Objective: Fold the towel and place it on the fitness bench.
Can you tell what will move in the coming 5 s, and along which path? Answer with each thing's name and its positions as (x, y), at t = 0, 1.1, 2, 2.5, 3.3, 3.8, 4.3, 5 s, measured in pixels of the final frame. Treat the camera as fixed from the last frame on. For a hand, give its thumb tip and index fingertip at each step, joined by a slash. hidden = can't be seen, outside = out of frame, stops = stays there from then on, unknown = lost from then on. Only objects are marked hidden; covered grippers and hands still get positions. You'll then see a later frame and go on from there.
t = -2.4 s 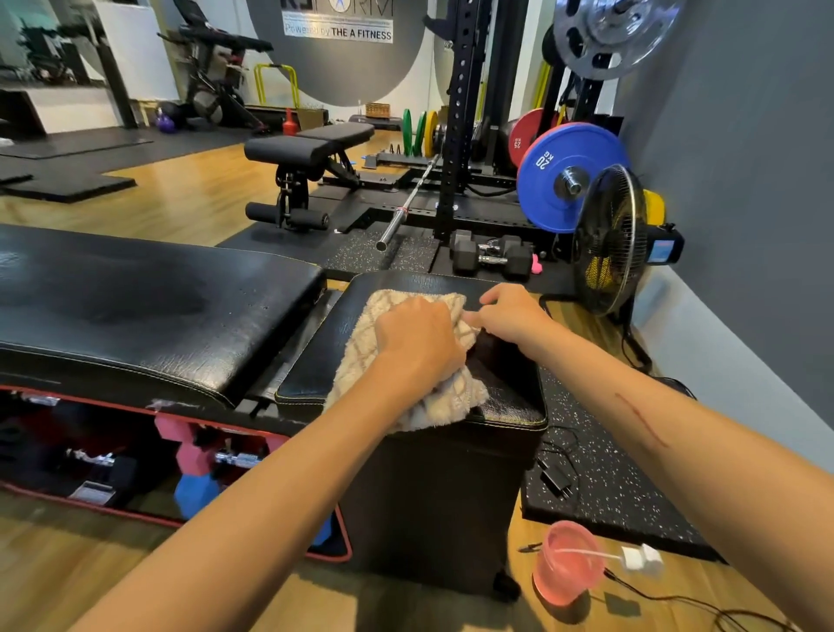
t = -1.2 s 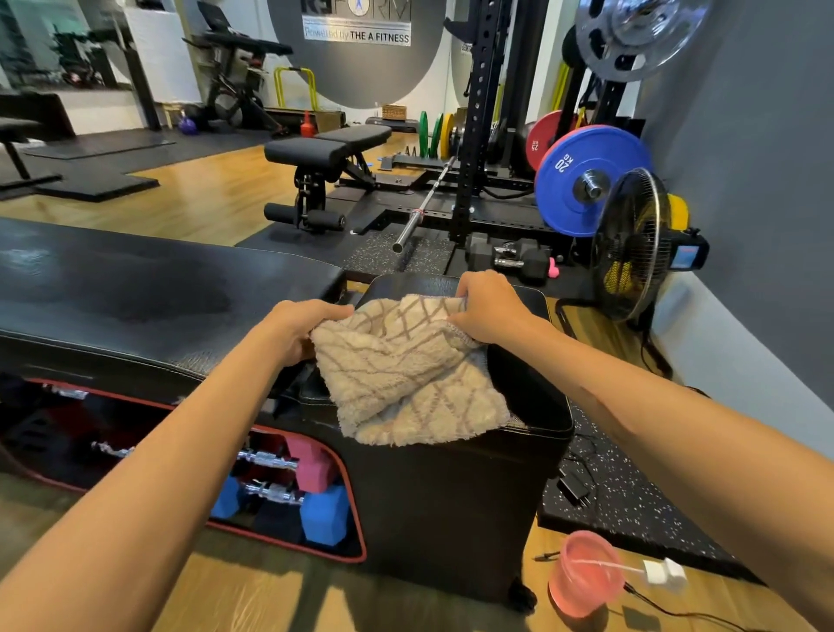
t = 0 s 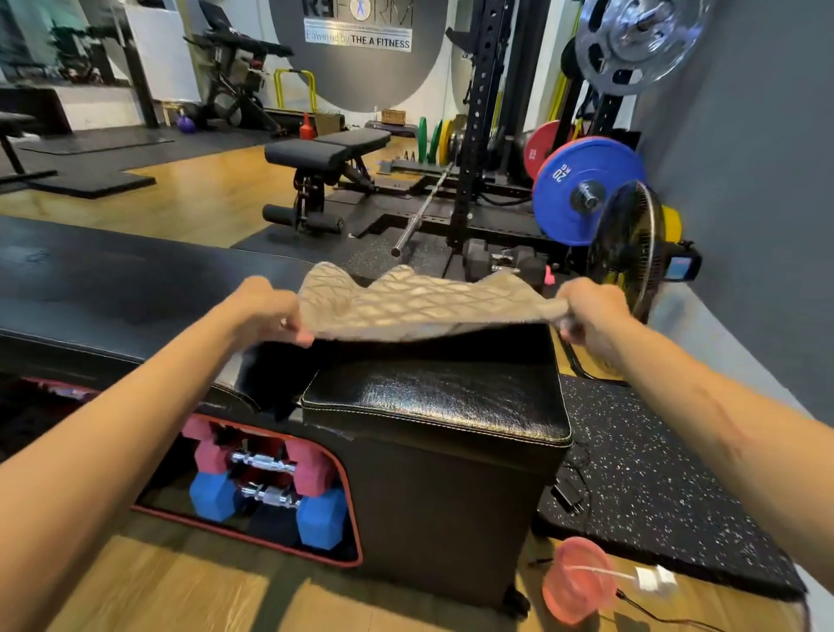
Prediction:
beige diamond-patterned towel: (424, 305) (428, 318) (404, 357) (431, 314) (417, 389) (420, 340) (427, 321) (414, 380)
left hand: (295, 335)/(295, 326) (440, 293)/(428, 276) (445, 335)/(434, 309) (455, 292)/(440, 275) (450, 368)/(445, 333) (455, 317)/(444, 295) (421, 288)/(391, 276) (402, 349)/(372, 326)
right hand: (561, 302)/(557, 302) (440, 294)/(454, 281) (446, 331)/(458, 310) (453, 288)/(466, 278) (461, 372)/(468, 338) (456, 314)/(470, 296) (448, 299)/(465, 284) (425, 362)/(441, 328)

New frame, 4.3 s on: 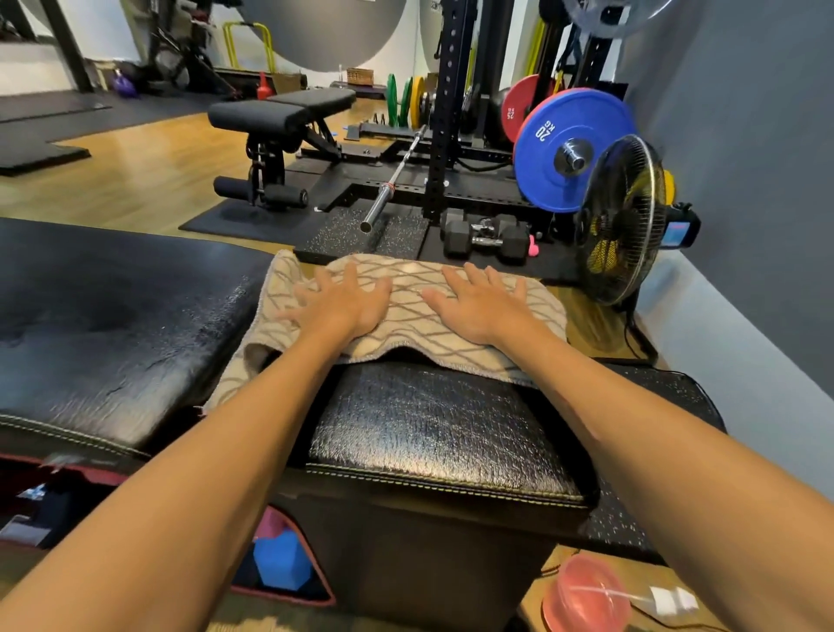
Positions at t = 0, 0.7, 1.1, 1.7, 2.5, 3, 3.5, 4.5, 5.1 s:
beige diamond-patterned towel: (397, 317) (381, 404) (387, 416) (379, 415) (400, 347) (403, 284) (427, 192) (419, 353) (418, 364)
left hand: (388, 276)/(350, 260) (360, 366)/(321, 333) (318, 481)/(336, 575) (333, 488)/(340, 476) (259, 306)/(256, 302) (229, 109)/(236, 130) (252, 112)/(234, 88) (253, 401)/(257, 384) (270, 409)/(259, 408)
right hand: (423, 289)/(444, 267) (392, 385)/(415, 331) (384, 300)/(392, 274) (386, 289)/(383, 276) (443, 197)/(436, 183) (525, 151)/(510, 144) (592, 147)/(588, 106) (550, 356)/(545, 346) (547, 356)/(549, 376)

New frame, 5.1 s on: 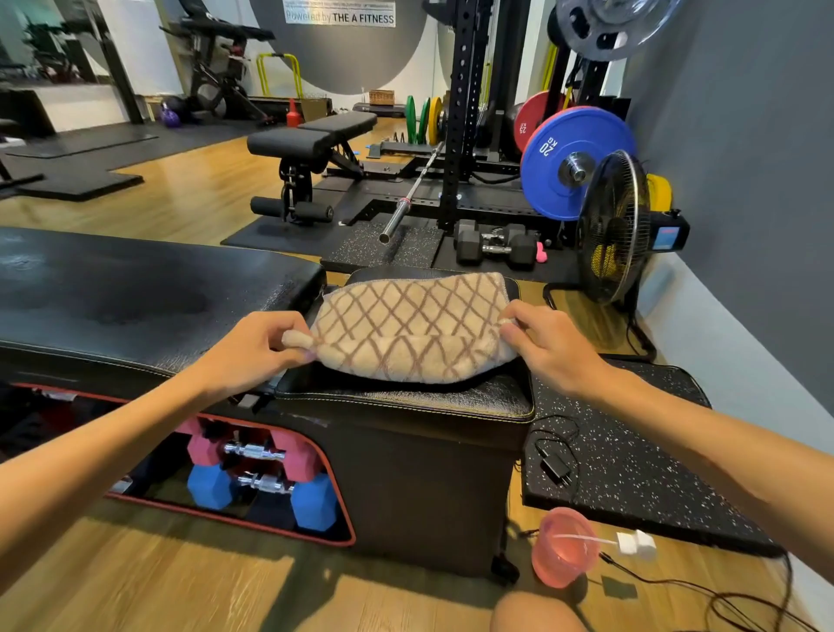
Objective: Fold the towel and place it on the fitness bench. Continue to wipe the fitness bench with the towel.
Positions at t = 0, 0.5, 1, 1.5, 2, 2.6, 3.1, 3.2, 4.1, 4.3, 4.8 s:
beige diamond-patterned towel: (410, 328) (413, 306) (419, 303) (416, 307) (432, 303) (387, 311) (388, 307) (377, 301) (213, 266) (212, 279) (254, 282)
left hand: (311, 358)/(304, 356) (312, 291)/(310, 300) (335, 265)/(317, 277) (328, 281)/(300, 300) (432, 308)/(430, 282) (339, 262)/(334, 296) (376, 300)/(371, 295) (362, 296)/(356, 292) (190, 253)/(187, 236) (192, 258)/(200, 233) (242, 279)/(259, 266)
right hand: (501, 323)/(504, 338) (531, 265)/(526, 277) (502, 263)/(521, 254) (482, 288)/(508, 297) (499, 259)/(518, 260) (346, 282)/(345, 297) (401, 289)/(417, 298) (393, 285)/(405, 286) (221, 273)/(236, 251) (208, 287)/(252, 274) (248, 273)/(266, 259)

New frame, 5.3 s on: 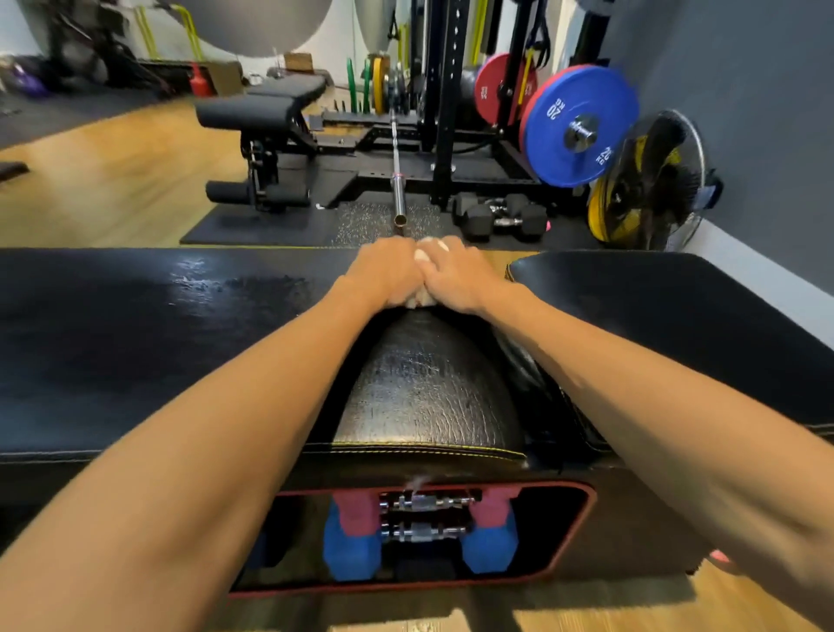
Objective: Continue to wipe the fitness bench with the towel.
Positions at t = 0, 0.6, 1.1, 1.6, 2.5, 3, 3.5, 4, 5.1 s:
beige diamond-patterned towel: (421, 276) (418, 383) (366, 270) (351, 285) (290, 335) (286, 264) (267, 298) (230, 372) (222, 276)
left hand: (413, 267)/(411, 271) (404, 368)/(410, 351) (355, 275)/(352, 252) (344, 278)/(348, 281) (272, 318)/(281, 312) (274, 253)/(275, 241) (255, 288)/(260, 280) (14, 319)/(26, 311) outside
right hand: (424, 255)/(422, 252) (410, 362)/(402, 335) (367, 242)/(365, 240) (350, 267)/(361, 262) (279, 302)/(287, 295) (283, 232)/(292, 239) (263, 275)/(276, 269) (129, 374)/(179, 307) (151, 287)/(166, 269)

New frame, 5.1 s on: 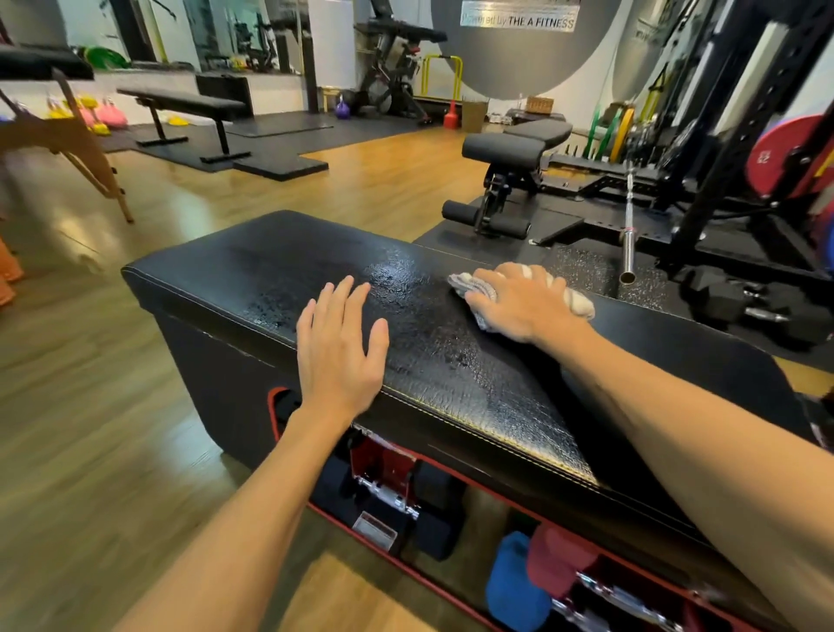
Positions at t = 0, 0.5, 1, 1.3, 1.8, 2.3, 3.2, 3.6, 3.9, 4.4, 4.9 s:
beige diamond-patterned towel: (519, 297) (487, 372) (497, 297) (497, 274) (464, 357) (448, 329) (453, 266) (450, 264) (414, 281) (381, 316) (415, 254)
left hand: (379, 317)/(363, 286) (384, 319)/(361, 302) (380, 316)/(361, 289) (377, 314)/(360, 285) (373, 315)/(358, 282) (340, 299)/(316, 264) (328, 282)/(325, 243) (314, 275)/(315, 234) (315, 276)/(312, 236) (310, 276)/(308, 237) (305, 280)/(316, 250)
right hand: (469, 290)/(473, 278) (418, 390)/(424, 354) (449, 289)/(458, 287) (450, 269)/(459, 260) (388, 366)/(395, 336) (393, 323)/(397, 301) (415, 260)/(423, 249) (404, 262)/(417, 249) (367, 283)/(384, 264) (319, 312)/(339, 292) (375, 242)/(390, 236)

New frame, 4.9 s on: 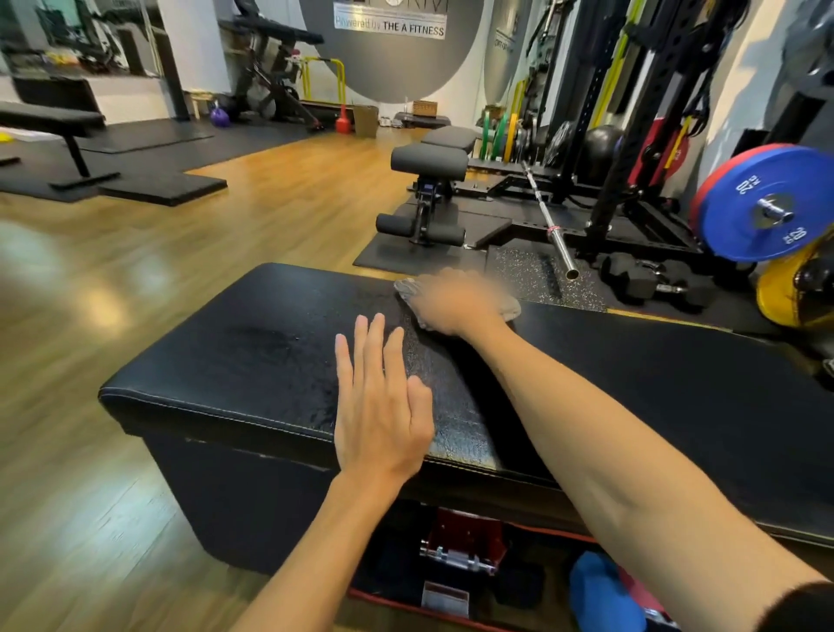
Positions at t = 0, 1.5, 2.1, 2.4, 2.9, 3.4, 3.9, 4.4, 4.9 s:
beige diamond-patterned towel: (456, 302) (431, 299) (400, 396) (391, 353) (391, 285) (338, 365) (342, 327) (346, 281) (296, 366)
left hand: (412, 374)/(395, 330) (288, 344)/(287, 323) (290, 344)/(289, 332) (234, 327)/(220, 317) (215, 332)/(207, 319) (218, 332)/(202, 319) (160, 335)/(139, 325) (167, 334)/(143, 324) (159, 333)/(132, 321)
right hand: (414, 297)/(418, 285) (387, 294)/(389, 285) (320, 407)/(328, 374) (335, 349)/(339, 332) (343, 280)/(358, 274) (264, 370)/(279, 355) (286, 319)/(300, 311) (296, 276)/(316, 271) (216, 381)/(225, 361)

